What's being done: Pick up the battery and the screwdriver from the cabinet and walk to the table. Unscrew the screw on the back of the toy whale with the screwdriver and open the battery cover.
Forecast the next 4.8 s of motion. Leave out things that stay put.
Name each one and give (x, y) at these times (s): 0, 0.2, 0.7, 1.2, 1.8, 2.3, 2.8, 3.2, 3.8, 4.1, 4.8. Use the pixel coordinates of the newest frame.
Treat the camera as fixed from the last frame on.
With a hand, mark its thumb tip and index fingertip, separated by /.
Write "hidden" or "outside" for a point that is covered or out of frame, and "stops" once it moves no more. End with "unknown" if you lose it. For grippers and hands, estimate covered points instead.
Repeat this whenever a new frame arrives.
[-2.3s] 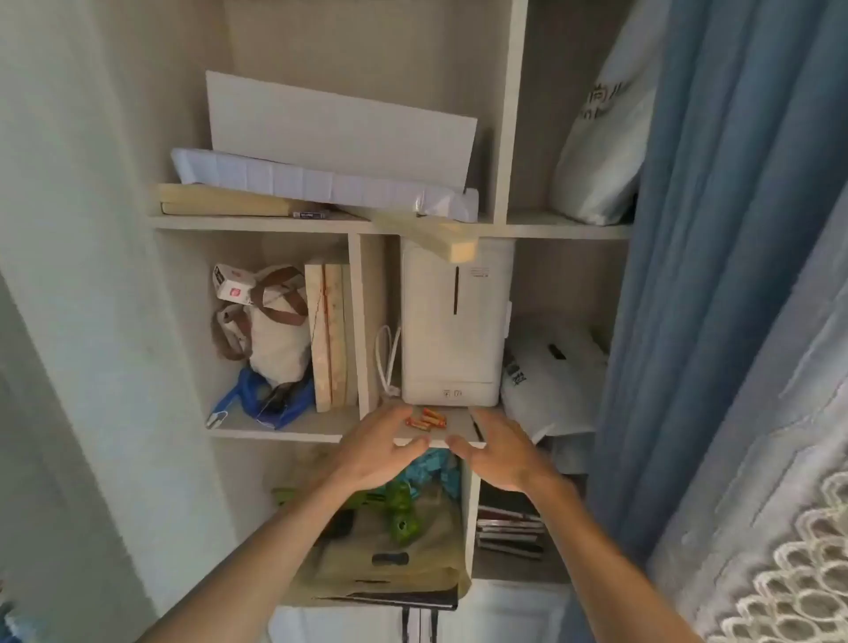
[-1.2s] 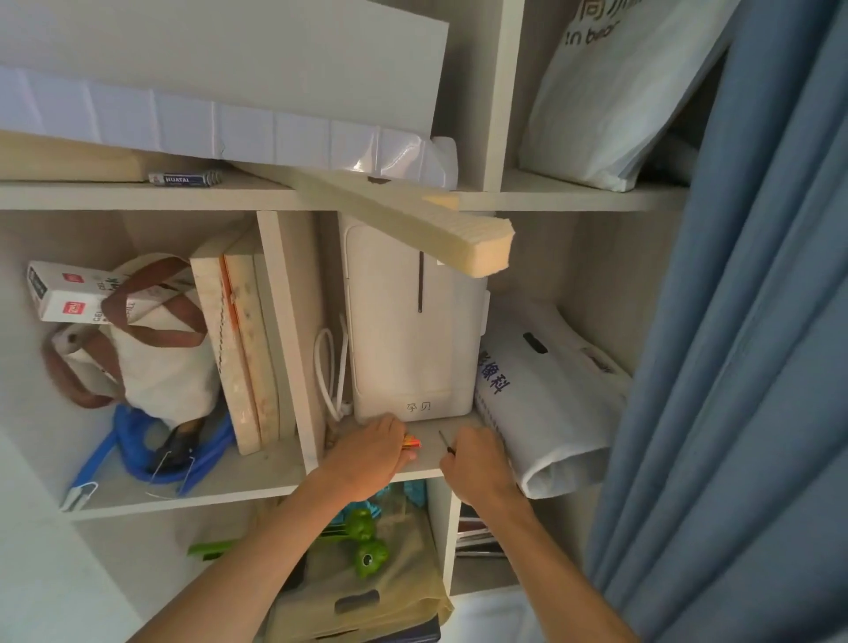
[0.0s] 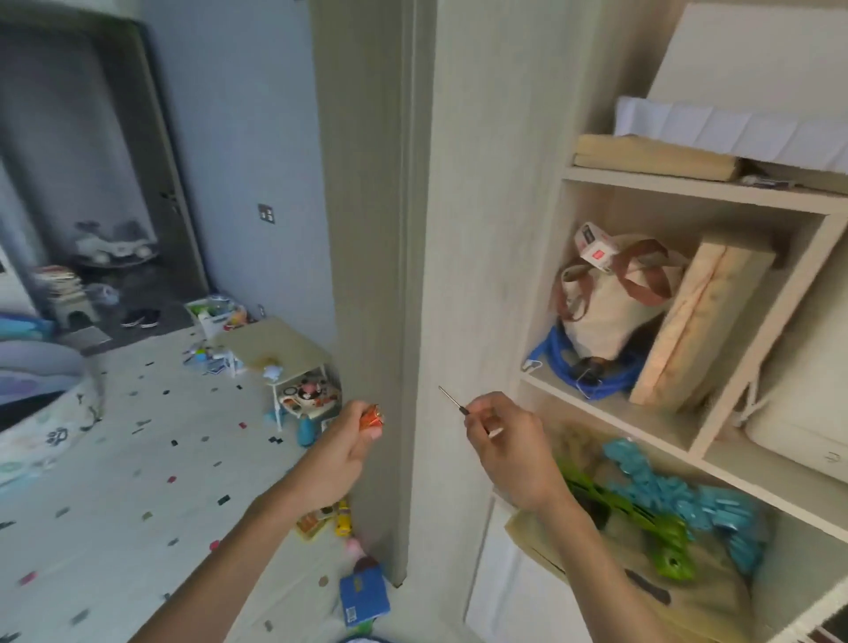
small black-handled screwdriver: (461, 407) (302, 402) (136, 363) (91, 291) (87, 246) (186, 231) (247, 251) (268, 303) (288, 350) (289, 348) (286, 357)
orange AA battery: (371, 422) (228, 425) (53, 392) (30, 310) (52, 250) (165, 227) (236, 241) (260, 300) (280, 352) stops
orange AA battery: (371, 416) (222, 419) (43, 384) (22, 300) (46, 241) (161, 219) (231, 233) (256, 291) (276, 347) stops
orange AA battery: (371, 411) (222, 414) (42, 379) (20, 298) (46, 240) (161, 218) (232, 233) (257, 291) (277, 347) stops
left hand: (372, 428)/(378, 420) (225, 429)/(232, 420) (50, 390)/(60, 388) (31, 304)/(34, 306) (53, 245)/(56, 248) (165, 225)/(166, 228) (237, 243)/(238, 243) (260, 300)/(262, 301) (280, 351)/(284, 351) stops
right hand: (474, 420)/(469, 420) (323, 411)/(310, 413) (153, 371)/(144, 372) (103, 300)/(99, 299) (93, 252)/(91, 251) (189, 236)/(188, 235) (246, 252)/(247, 252) (265, 303)/(266, 303) (287, 351)/(286, 351) (287, 350)/(287, 349) (284, 359)/(282, 357)

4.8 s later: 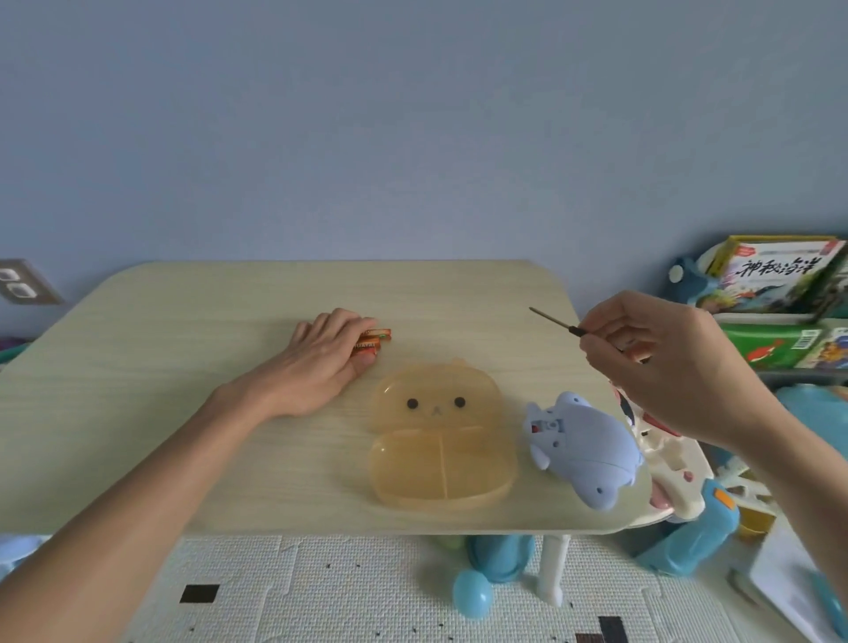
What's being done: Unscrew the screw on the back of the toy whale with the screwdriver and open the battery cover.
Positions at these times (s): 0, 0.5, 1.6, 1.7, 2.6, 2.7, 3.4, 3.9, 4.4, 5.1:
small black-handled screwdriver: (575, 330) (609, 390) (613, 416) (605, 414) (596, 417) (595, 414) (593, 404) (607, 406) (531, 364) (529, 369)
pale blue toy whale: (584, 448) (584, 448) (570, 445) (567, 441) (552, 439) stops
pale blue battery cover: (596, 445) (596, 445) (584, 443) (582, 441) (568, 439) stops
orange AA battery: (368, 342) (391, 276) stops
orange AA battery: (375, 334) (396, 268) stops
left hand: (372, 352)/(375, 323) (520, 445)/(512, 355) (545, 466)/(564, 403) (543, 464)/(557, 396) (530, 460)/(548, 398) stops
right hand: (590, 342)/(584, 339) (642, 387)/(617, 375) (619, 387)/(630, 407) (619, 395)/(635, 395) (624, 390)/(641, 434) (619, 390)/(619, 404) (631, 401)/(615, 401) (636, 360)/(661, 430) (554, 363)/(545, 367) (570, 475)/(536, 406)

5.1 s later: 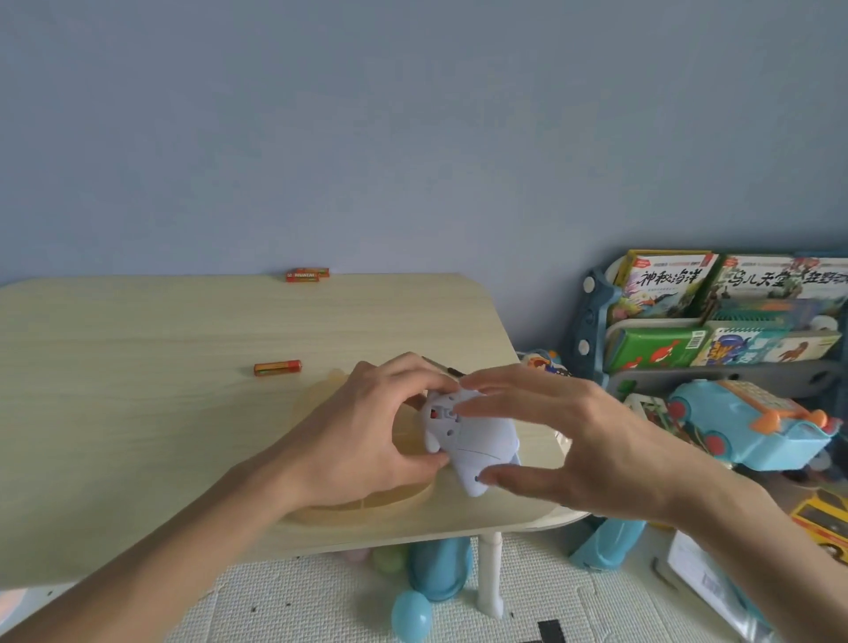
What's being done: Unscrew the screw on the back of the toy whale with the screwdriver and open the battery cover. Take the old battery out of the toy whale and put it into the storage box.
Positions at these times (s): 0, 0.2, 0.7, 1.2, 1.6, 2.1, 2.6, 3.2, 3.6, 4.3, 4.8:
pale blue toy whale: (472, 439) (473, 437) (474, 438) (474, 437) (479, 437) (478, 391) (476, 400) (470, 403) (460, 394) (460, 405) (499, 396)
pale blue battery cover: (485, 435) (488, 435) (494, 428) (513, 332) (480, 354) hidden hidden hidden hidden hidden (444, 354)
dark blue AA battery: hidden hidden hidden (486, 414) (489, 414) (485, 367) (476, 377) (463, 373) (455, 368) (442, 375) (397, 448)
dark blue AA battery: hidden hidden hidden (485, 433) (487, 432) (488, 386) (476, 397) (460, 389) (461, 388) (457, 403) (497, 396)
dark blue AA battery: hidden hidden hidden (481, 452) (485, 451) (485, 404) (475, 415) (462, 411) (454, 408) (450, 422) (496, 409)
left hand: (450, 457)/(464, 394) (447, 456)/(467, 390) (450, 452)/(469, 398) (444, 457)/(464, 396) (450, 458)/(468, 397) (446, 422)/(449, 356) (476, 434)/(491, 364) (491, 396)/(494, 368) (446, 369)/(450, 354) (444, 373)/(453, 354) (416, 455)/(430, 444)
right hand: (487, 468)/(454, 403) (484, 473)/(444, 411) (480, 466)/(454, 396) (496, 357)/(505, 304) (469, 368)/(473, 328) (530, 395)/(510, 356) (515, 407)/(497, 349) (489, 394)/(469, 352) (482, 394)/(477, 343) (480, 404)/(473, 351) (527, 396)/(526, 351)

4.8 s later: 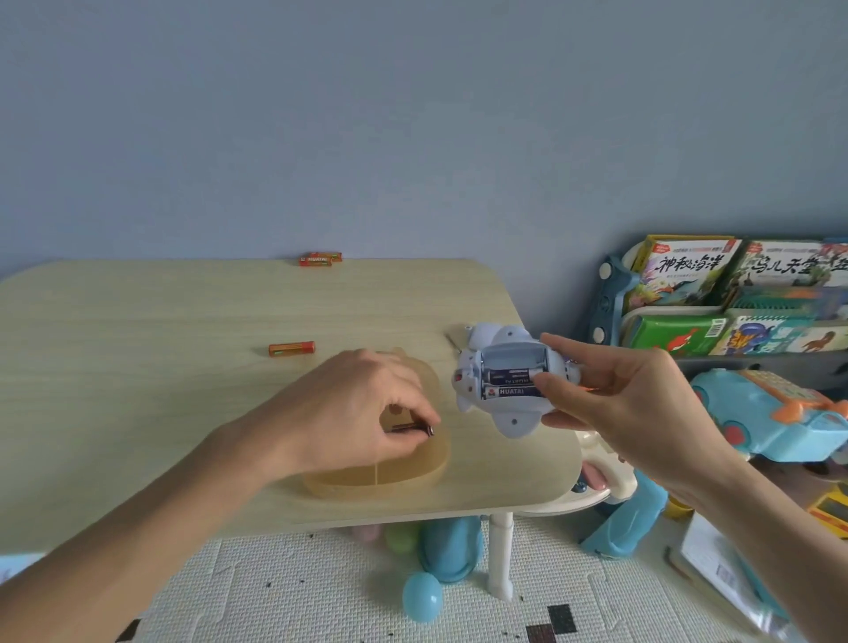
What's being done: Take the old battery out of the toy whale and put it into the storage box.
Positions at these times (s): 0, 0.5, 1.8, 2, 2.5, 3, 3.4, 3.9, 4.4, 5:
pale blue toy whale: (513, 378) (494, 384) (486, 378) (504, 370) (490, 378) (486, 377) (490, 387) (491, 392) (488, 386) (476, 378)
dark blue AA battery: (511, 377) (491, 380) (474, 351) (436, 387) (412, 439) (402, 443) stops
dark blue AA battery: (510, 391) (490, 398) (482, 393) (503, 384) (489, 392) (483, 391) (476, 402) (479, 408) (477, 402) (465, 384)
left hand: (429, 435)/(443, 424) (438, 385)/(433, 379) (470, 361)/(466, 343) (439, 391)/(437, 374) (430, 447)/(437, 434) (456, 416)/(454, 375) (507, 445)/(511, 400) (518, 441)/(509, 401) (519, 427)/(505, 398) (501, 401)/(496, 383)
right hand: (542, 378)/(541, 333) (535, 394)/(521, 338) (529, 385)/(515, 329) (545, 375)/(534, 323) (528, 382)/(519, 331) (529, 384)/(517, 331) (524, 405)/(509, 341) (523, 406)/(502, 347) (517, 401)/(497, 341) (502, 393)/(489, 331)

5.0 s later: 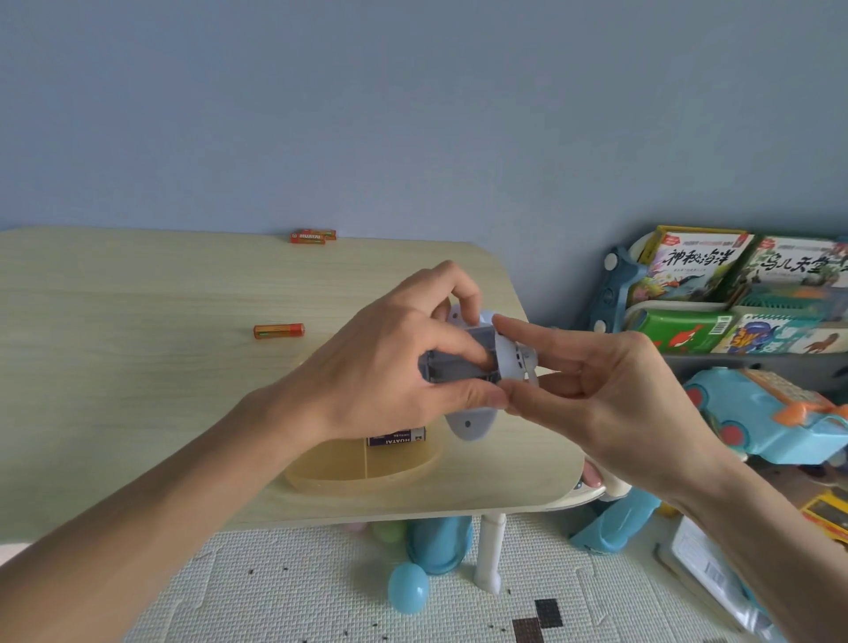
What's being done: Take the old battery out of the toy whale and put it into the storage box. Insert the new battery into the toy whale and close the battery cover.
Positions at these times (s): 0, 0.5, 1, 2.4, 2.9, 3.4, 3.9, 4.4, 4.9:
pale blue toy whale: (477, 370) (476, 366) (495, 356) (460, 344) (449, 342) (450, 334) (441, 330) (431, 334) (433, 314)
orange AA battery: (278, 331) (278, 331) (278, 331) (279, 312) (413, 327) (446, 344) (435, 342) (423, 347) (421, 305)
dark blue AA battery: (465, 377) (473, 380) (424, 423) (395, 454) stops
left hand: (504, 396)/(498, 377) (484, 394)/(475, 377) (430, 435)/(430, 419) (293, 322)/(296, 317) (425, 322)/(420, 310) (439, 339)/(436, 332) (419, 334)/(419, 279) (419, 344)/(417, 297) (298, 255)/(300, 236)
right hand: (504, 388)/(493, 320) (502, 385)/(493, 317) (528, 372)/(527, 307) (502, 355)/(500, 297) (495, 360)/(489, 298) (501, 353)/(495, 289) (495, 354)/(491, 288) (480, 359)/(479, 292) (475, 335)/(475, 278)

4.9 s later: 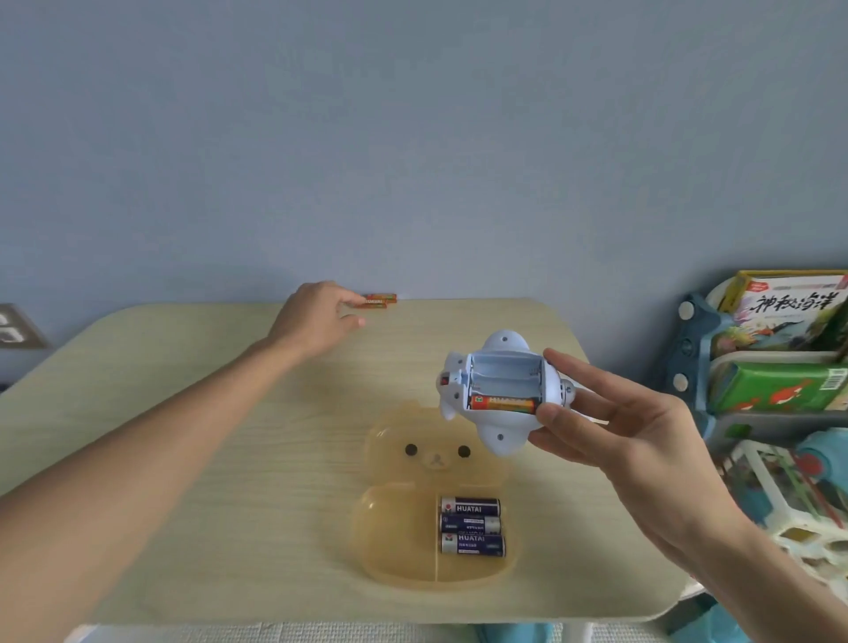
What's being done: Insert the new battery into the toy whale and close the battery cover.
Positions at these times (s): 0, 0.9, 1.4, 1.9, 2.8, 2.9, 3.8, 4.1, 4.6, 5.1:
pale blue toy whale: (505, 391) (486, 398) (491, 415) (500, 427) (503, 401) (500, 404) (509, 393) (512, 402) (510, 418) (514, 420)
orange AA battery: (504, 403) (486, 411) (488, 436) (498, 447) (502, 418) (498, 418) (509, 403) (513, 417) (510, 441) (519, 443)
orange AA battery: (368, 305) (391, 302) (486, 394) (515, 427) (504, 397) (501, 398) (511, 387) (515, 398) (517, 416) (520, 417)
orange AA battery: (379, 298) (379, 298) (379, 298) (379, 298) (379, 298) (379, 298) (386, 295) (458, 315) (499, 387) (509, 391)
left hand: (362, 321)/(363, 302) (391, 306)/(394, 298) (481, 405)/(486, 384) (508, 420)/(537, 400) (438, 327)/(444, 317) (412, 312)/(412, 301) (384, 298)/(392, 293) (448, 323)/(467, 303) (503, 393)/(515, 374) (484, 375)/(489, 332)
right hand: (552, 416)/(546, 352) (533, 421)/(528, 359) (537, 439)/(531, 368) (538, 442)/(536, 382) (549, 415)/(545, 361) (545, 416)/(542, 363) (554, 408)/(553, 357) (558, 420)/(558, 364) (556, 437)/(557, 372) (569, 437)/(569, 370)

